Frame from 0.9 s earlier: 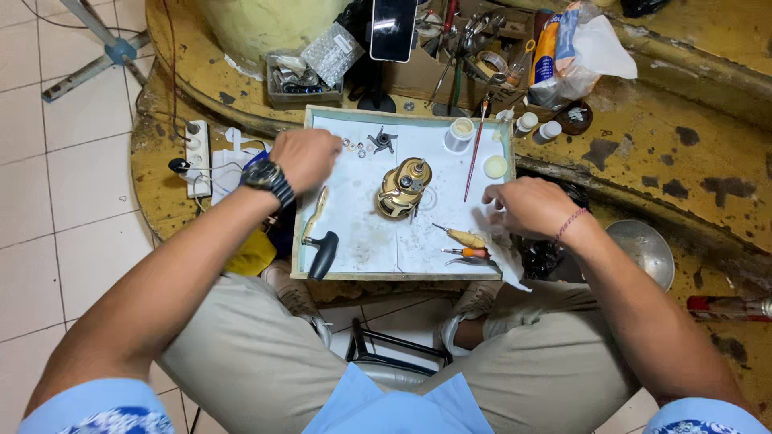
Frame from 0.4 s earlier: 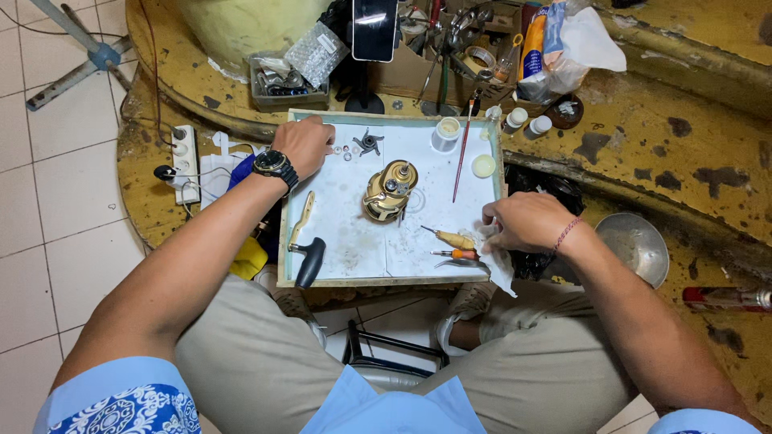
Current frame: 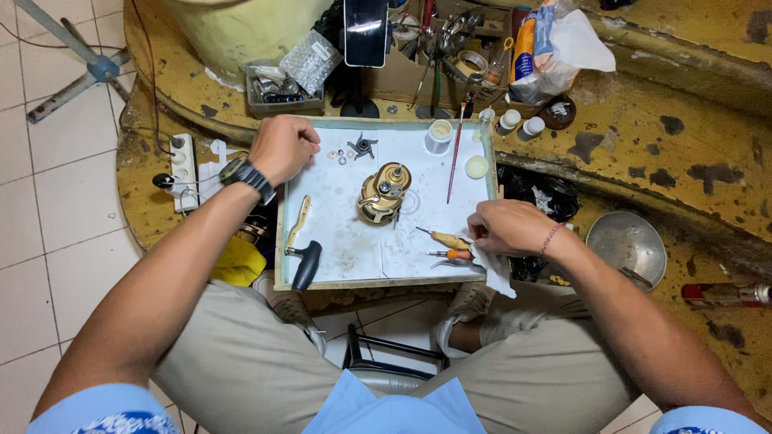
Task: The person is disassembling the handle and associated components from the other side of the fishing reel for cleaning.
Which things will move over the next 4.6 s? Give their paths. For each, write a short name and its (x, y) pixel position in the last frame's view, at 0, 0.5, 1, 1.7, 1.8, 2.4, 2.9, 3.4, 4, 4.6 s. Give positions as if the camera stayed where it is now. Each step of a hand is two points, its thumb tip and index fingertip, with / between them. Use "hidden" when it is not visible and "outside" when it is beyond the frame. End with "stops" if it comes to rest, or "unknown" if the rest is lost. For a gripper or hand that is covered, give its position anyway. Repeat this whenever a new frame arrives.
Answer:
white tissue: (492, 263) (472, 247) (465, 227) (464, 229) (449, 236) (449, 173) (420, 193) (420, 193) (417, 204) (430, 209)
small metal bearing: hidden (409, 214) (429, 212) (424, 198) (425, 199) (425, 193) (413, 193) hidden hidden (417, 197)
left hand: (317, 152)/(319, 149) (405, 222)/(403, 203) (425, 219)/(423, 195) (423, 198)/(423, 183) (424, 199)/(424, 186) (421, 191)/(425, 181) (417, 187)/(415, 175) (417, 196)/(413, 181) stops
right hand: (475, 247)/(477, 237) (468, 224)/(468, 213) (447, 197)/(444, 185) (457, 190)/(455, 185) (440, 208)/(438, 199) (458, 178)/(456, 170) (426, 197)/(423, 199) (422, 199)/(420, 199) (421, 203)/(420, 198) (437, 179)/(430, 166)

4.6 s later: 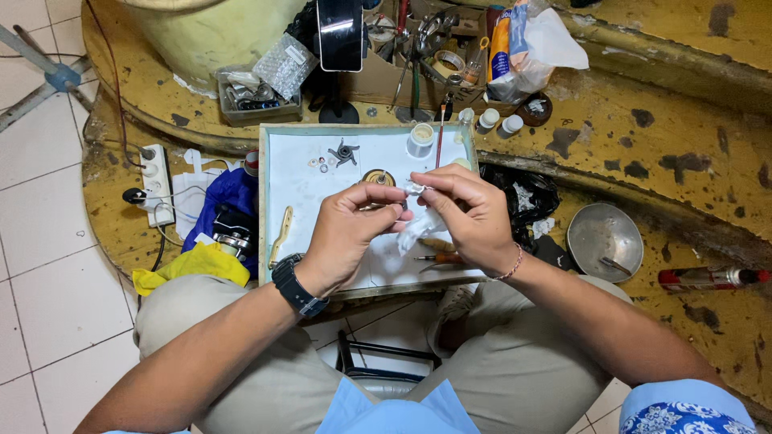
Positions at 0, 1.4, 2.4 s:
white tissue: (419, 222) hidden (466, 249)
small metal bearing: (404, 207) (398, 218) (395, 166)
left hand: (403, 209)/(404, 193) (393, 216)/(387, 212) (383, 233)/(370, 174)
right hand: (424, 190)/(416, 177) (397, 228)/(393, 212) (393, 175)/(389, 165)

